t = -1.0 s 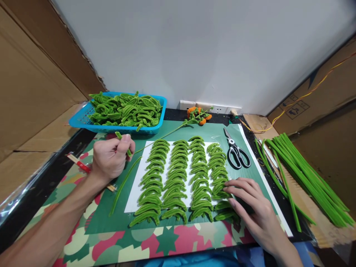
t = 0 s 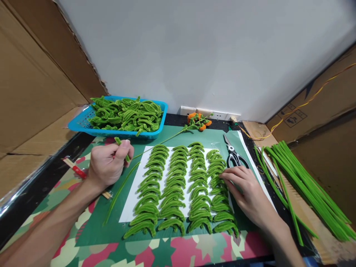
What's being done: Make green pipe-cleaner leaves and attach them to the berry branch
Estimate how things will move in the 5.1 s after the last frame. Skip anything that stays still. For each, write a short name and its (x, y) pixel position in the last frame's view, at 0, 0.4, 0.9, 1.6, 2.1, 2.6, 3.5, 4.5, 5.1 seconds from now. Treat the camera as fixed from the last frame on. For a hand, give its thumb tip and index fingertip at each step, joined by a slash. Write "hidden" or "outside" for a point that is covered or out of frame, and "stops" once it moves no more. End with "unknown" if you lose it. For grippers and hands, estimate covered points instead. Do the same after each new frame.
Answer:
right hand: (226, 181)/(217, 178) (221, 178)/(217, 179) (222, 177)/(222, 180) (220, 164)/(218, 165) (217, 164)/(216, 164) (217, 164)/(216, 167) (219, 159)/(216, 162) (226, 162)/(222, 165) (227, 165)/(220, 169)

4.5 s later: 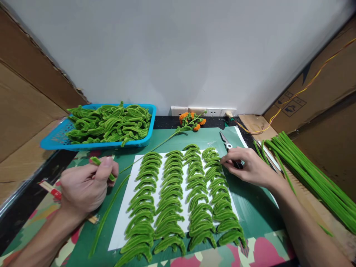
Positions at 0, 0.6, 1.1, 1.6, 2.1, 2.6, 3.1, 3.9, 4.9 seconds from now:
right hand: (226, 164)/(221, 168) (227, 167)/(219, 172) (224, 166)/(216, 171) (225, 158)/(220, 161) (220, 158)/(216, 161) (218, 155)/(212, 156) (216, 157)/(211, 159) (215, 149)/(208, 152) (218, 148)/(212, 156)

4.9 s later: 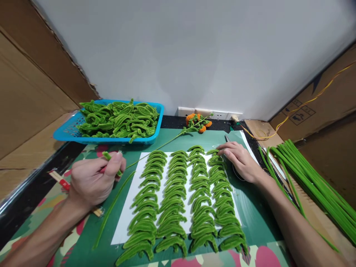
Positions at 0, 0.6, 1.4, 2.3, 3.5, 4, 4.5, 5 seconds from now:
green pipe-cleaner leaf piece: (112, 162) (112, 162) (116, 161) (116, 162) (114, 165) (116, 166) (151, 164) (186, 179)
left hand: (122, 157)/(118, 179) (122, 157)/(118, 179) (124, 157)/(121, 177) (126, 157)/(122, 178) (124, 160)/(119, 183) (127, 160)/(131, 176) (154, 175)/(156, 169) (183, 184)/(192, 169)
right hand: (224, 151)/(217, 158) (222, 156)/(218, 151) (221, 163)/(214, 149) (218, 157)/(211, 138) (226, 150)/(213, 137) (240, 253)/(238, 207) (283, 230)/(267, 195) (202, 188)/(192, 188)

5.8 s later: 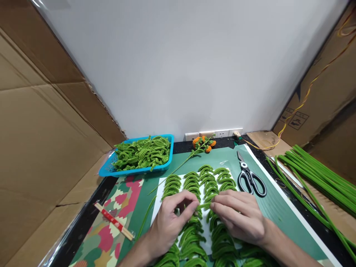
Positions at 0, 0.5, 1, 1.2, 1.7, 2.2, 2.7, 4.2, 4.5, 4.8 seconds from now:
green pipe-cleaner leaf piece: (204, 205) (205, 206) (208, 196) (204, 202) (206, 206) (206, 205) (207, 206) (205, 215) (205, 212) (204, 210)
left hand: (198, 201)/(199, 207) (204, 212)/(201, 221) (201, 205)/(199, 213) (203, 207)/(201, 216) (208, 216)/(211, 220) (209, 213)/(207, 222) (206, 205)/(207, 218) (203, 216)/(205, 224) (202, 213)/(205, 217) (205, 216)/(205, 215)
right hand: (221, 209)/(210, 210) (212, 203)/(207, 203) (216, 198)/(210, 185) (212, 200)/(208, 198) (211, 205)/(205, 212) (203, 212)/(208, 206) (205, 213)/(212, 202) (210, 217)/(207, 220) (209, 214)/(205, 215) (209, 212)/(206, 210)

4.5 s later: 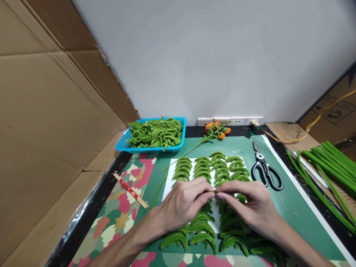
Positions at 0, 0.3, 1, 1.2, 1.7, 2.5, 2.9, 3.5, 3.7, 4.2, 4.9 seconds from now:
green pipe-cleaner leaf piece: (215, 194) (215, 192) (225, 186) (223, 185) (218, 191) (217, 199) (220, 194) (215, 192) (216, 186) (218, 195) (218, 197)
left hand: (212, 194)/(214, 198) (216, 197)/(215, 196) (218, 194)/(213, 183) (220, 198)/(216, 186) (216, 189)/(213, 190) (220, 200)/(212, 200) (220, 198)/(214, 198) (214, 195)/(219, 194) (215, 187)/(212, 189) (220, 195)/(214, 198) (215, 195)/(213, 198)
right hand: (220, 196)/(217, 197) (221, 194)/(218, 193) (226, 189)/(226, 188) (223, 188)/(225, 186) (222, 194)/(217, 179) (231, 203)/(221, 198) (224, 198)/(224, 204) (218, 194)/(224, 200) (218, 193)/(218, 186) (226, 198)/(219, 198) (225, 200)/(218, 197)

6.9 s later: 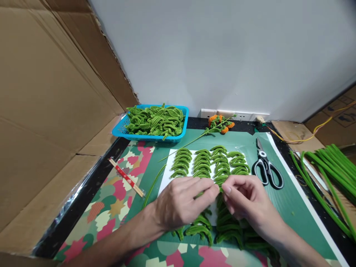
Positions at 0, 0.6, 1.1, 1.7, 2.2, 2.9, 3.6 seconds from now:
green pipe-cleaner leaf piece: (221, 189) (221, 194) (221, 189) (220, 187) (217, 187) (213, 187) (216, 189)
left hand: (214, 196)/(219, 196) (223, 196)/(216, 195) (218, 193)/(218, 197) (219, 190)/(213, 199) (212, 194)/(214, 203) (208, 192)/(209, 201) (211, 193)/(209, 206)
right hand: (219, 192)/(229, 206) (226, 199)/(225, 207) (218, 191)/(224, 204) (226, 187)/(225, 194) (222, 187)/(220, 196) (219, 191)/(217, 201) (221, 192)/(220, 197)

